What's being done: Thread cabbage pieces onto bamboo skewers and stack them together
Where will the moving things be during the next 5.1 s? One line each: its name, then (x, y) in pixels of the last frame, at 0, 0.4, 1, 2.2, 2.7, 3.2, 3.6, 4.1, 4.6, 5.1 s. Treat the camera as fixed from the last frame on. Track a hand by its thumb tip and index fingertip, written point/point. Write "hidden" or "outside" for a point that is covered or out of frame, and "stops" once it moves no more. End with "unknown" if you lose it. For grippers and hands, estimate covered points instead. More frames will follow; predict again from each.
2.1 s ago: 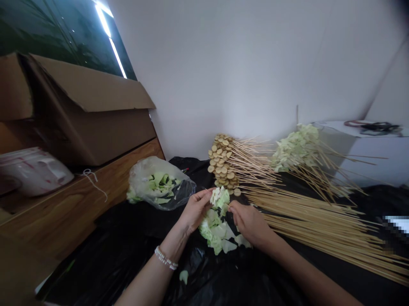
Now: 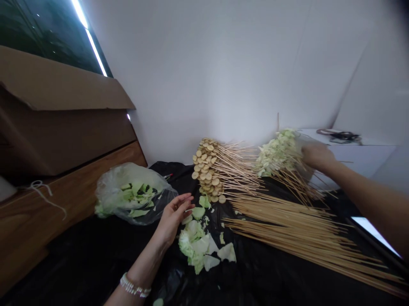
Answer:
bamboo skewer: hidden hidden hidden (221, 225) (222, 225) (222, 225) (223, 221) (223, 212) (223, 224) (218, 236)
pale green cabbage piece: hidden hidden hidden hidden hidden hidden (198, 205) (210, 210) (212, 216) (211, 216)
left hand: (192, 200)/(190, 195) (193, 202)/(193, 199) (199, 207)/(200, 207) (201, 223)/(201, 216) (199, 225)/(201, 220) (200, 226)/(206, 225) (193, 207)/(194, 204) (199, 210)/(203, 210) (204, 215)/(208, 212) (208, 215)/(209, 220)

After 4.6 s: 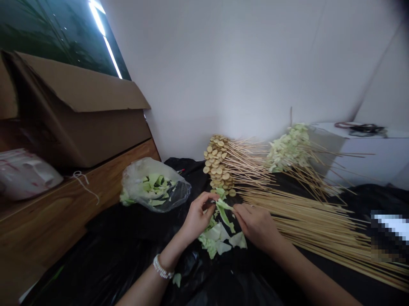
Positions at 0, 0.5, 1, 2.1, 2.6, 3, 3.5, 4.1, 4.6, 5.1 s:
bamboo skewer: (234, 212) (230, 222) (225, 221) (231, 208) (239, 213) (231, 212) (230, 209) stops
pale green cabbage piece: (223, 205) (223, 204) (218, 205) (219, 204) (221, 204) (220, 201) (216, 200) (218, 201) (221, 202) (213, 199)
left hand: (216, 204)/(219, 201) (220, 203)/(220, 208) (222, 205)/(218, 206) (221, 206)/(215, 206) (225, 208)/(221, 208) (218, 199)/(214, 199) (211, 197)/(210, 197) (214, 198)/(213, 198) (218, 201)/(218, 202) (213, 198)/(210, 198)
right hand: (236, 211)/(234, 211) (236, 216)/(230, 209) (230, 220)/(224, 210) (236, 215)/(230, 209) (237, 216)/(229, 209) (236, 215)/(229, 210) (238, 215)/(230, 215) stops

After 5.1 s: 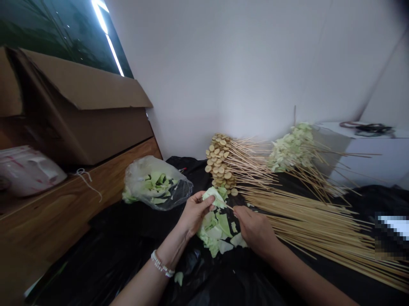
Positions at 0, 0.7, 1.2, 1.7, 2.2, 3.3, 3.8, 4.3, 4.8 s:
bamboo skewer: (231, 207) (233, 212) (239, 203) (239, 203) (234, 209) (235, 210) (235, 209) (232, 209) (232, 211)
pale green cabbage piece: (215, 198) (221, 204) (227, 195) (227, 195) (223, 201) (225, 202) (225, 200) (222, 203) (222, 204)
green cabbage piece: hidden (223, 224) (222, 220) (208, 197) (202, 193) (208, 196) (212, 194) (210, 196) (211, 199)
left hand: (215, 197)/(212, 196) (224, 205)/(219, 204) (228, 223)/(222, 218) (213, 197)/(209, 200) (209, 192)/(206, 193) (213, 196)/(209, 196) (211, 192)/(209, 195) (208, 192)/(210, 194) (212, 193)/(214, 192)
right hand: (238, 213)/(234, 217) (240, 215)/(233, 218) (245, 207)/(238, 207) (245, 207)/(238, 206) (242, 213)/(235, 214) (242, 215)/(237, 216) (241, 214)/(235, 214) (239, 214)/(233, 217) (237, 215)/(232, 217)

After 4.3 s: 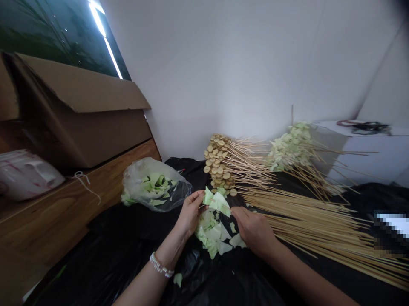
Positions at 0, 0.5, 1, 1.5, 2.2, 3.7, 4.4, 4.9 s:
bamboo skewer: (231, 210) (231, 211) (227, 208) (228, 210) (250, 197) (242, 200) (245, 195) (243, 195)
pale green cabbage piece: (221, 204) (221, 205) (213, 198) (216, 202) (236, 191) (231, 192) (233, 187) (231, 186)
green cabbage piece: (208, 197) (209, 199) (202, 192) (206, 194) (230, 189) (222, 189) (225, 183) (222, 181)
pale triangular cabbage piece: (238, 241) (238, 241) (238, 241) (238, 241) (238, 241) (238, 241) (239, 238) (211, 197)
left hand: (207, 193)/(208, 194) (210, 194)/(213, 193) (207, 191)/(210, 197) (212, 194)/(212, 202) (206, 192)/(206, 190) (212, 202)/(216, 203) (237, 241)/(240, 231) (211, 195)/(212, 190)
right hand: (238, 215)/(232, 217) (236, 215)/(231, 218) (233, 214)/(231, 216) (235, 216)/(230, 218) (260, 205)/(255, 206) (248, 204)/(249, 208) (250, 200)/(249, 202) (247, 199)/(243, 200)

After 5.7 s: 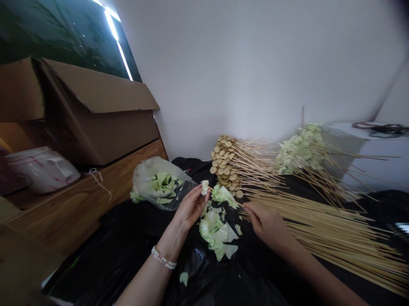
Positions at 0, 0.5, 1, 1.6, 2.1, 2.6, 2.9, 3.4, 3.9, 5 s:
bamboo skewer: (242, 206) (241, 208) (239, 211) (239, 212) (239, 206) (240, 200) (257, 177) (315, 120) (315, 146) hidden
pale green cabbage piece: (228, 197) (228, 200) (226, 201) (226, 202) (227, 197) (216, 187) (234, 157) (300, 106) hidden hidden
green cabbage piece: (218, 193) (217, 196) (217, 197) (217, 198) (219, 192) (207, 184) (227, 152) (294, 103) hidden hidden
pale triangular cabbage piece: (205, 187) (206, 187) (208, 189) (210, 191) (214, 188) (202, 181) (222, 150) (291, 103) hidden hidden
left hand: (202, 188)/(203, 185) (203, 189)/(204, 186) (207, 189)/(207, 188) (209, 190)/(209, 189) (212, 192)/(212, 188) (199, 184)/(198, 182) (204, 186)/(204, 184) (209, 189)/(210, 188) (210, 190)/(210, 189) (212, 191)/(212, 191)
right hand: (247, 209)/(241, 211) (247, 212)/(242, 215) (245, 214)/(241, 221) (244, 215)/(243, 224) (244, 212)/(241, 218) (250, 205)/(245, 206) (268, 192)/(260, 188) (332, 136)/(322, 127) (309, 150)/(313, 150) (275, 226)/(272, 232)

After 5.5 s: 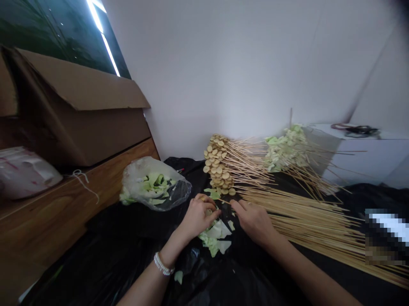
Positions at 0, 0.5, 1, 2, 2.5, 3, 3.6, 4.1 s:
bamboo skewer: (227, 202) (233, 200) (228, 203) (229, 207) (230, 207) (228, 210) stops
whitish cabbage piece: (220, 229) (222, 223) (211, 197) (217, 198) stops
left hand: (222, 212)/(220, 216) (223, 218)/(220, 215) (210, 196)/(207, 195) (220, 204)/(215, 201) (216, 198)/(213, 197) (215, 200)/(214, 196) (222, 205)/(221, 196) (221, 204)/(219, 197)
right hand: (237, 209)/(230, 203) (243, 207)/(236, 200) (240, 213)/(232, 204) (240, 216)/(232, 206) (239, 215)/(231, 208) (236, 216)/(230, 217) stops

